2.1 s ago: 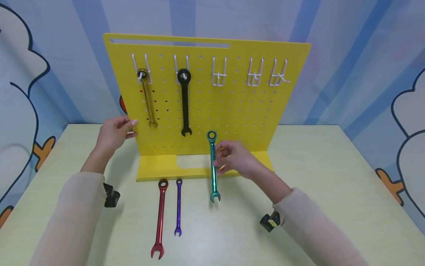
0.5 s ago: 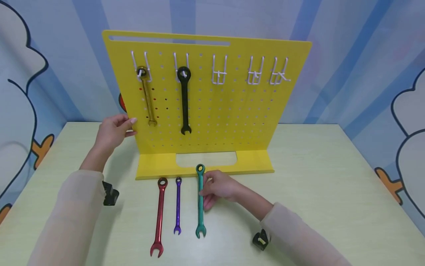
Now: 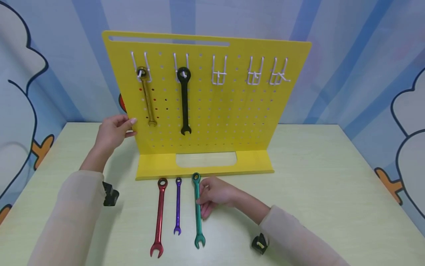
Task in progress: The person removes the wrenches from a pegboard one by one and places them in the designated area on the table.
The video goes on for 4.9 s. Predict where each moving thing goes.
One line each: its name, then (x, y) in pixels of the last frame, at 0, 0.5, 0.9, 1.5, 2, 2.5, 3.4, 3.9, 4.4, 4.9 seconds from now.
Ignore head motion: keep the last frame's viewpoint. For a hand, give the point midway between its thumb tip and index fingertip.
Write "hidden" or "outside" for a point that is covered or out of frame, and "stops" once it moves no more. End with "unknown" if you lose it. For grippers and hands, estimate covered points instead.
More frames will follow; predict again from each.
right hand: (198, 196) (197, 198) (198, 198) (199, 197) (199, 196) (199, 193) (201, 180) (202, 170) (200, 157) (196, 144)

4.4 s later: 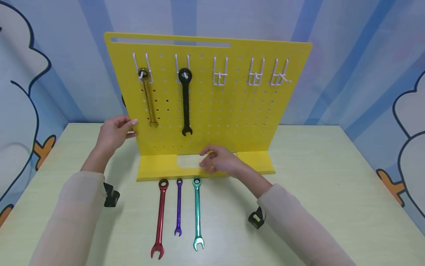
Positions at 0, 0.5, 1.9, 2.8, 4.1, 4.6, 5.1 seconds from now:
black wrench: (186, 102) (186, 102) (185, 103) (187, 111) (189, 112) stops
right hand: (201, 158) (197, 145) (188, 112) (188, 110) (190, 111) stops

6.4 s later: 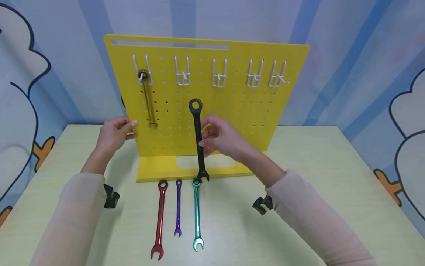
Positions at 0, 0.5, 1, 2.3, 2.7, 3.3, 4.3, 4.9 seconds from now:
black wrench: (199, 140) (208, 162) (215, 178) (218, 207) (217, 212) (217, 216) stops
right hand: (200, 137) (208, 155) (214, 168) (217, 193) (217, 198) (215, 201) (218, 199) (218, 188)

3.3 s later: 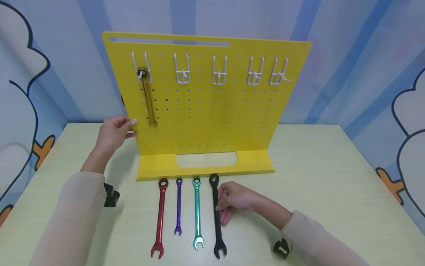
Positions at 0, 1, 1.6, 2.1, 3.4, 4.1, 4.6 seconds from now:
right hand: (216, 200) (218, 198) (218, 187) (218, 170) (206, 145) (198, 141) (190, 136)

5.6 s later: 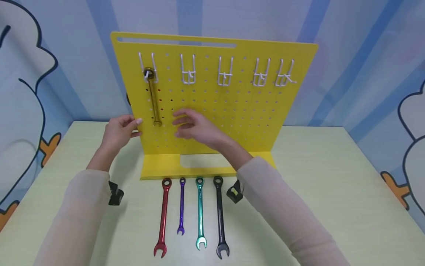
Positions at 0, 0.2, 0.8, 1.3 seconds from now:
right hand: (176, 125) (172, 121) (163, 113) (159, 107)

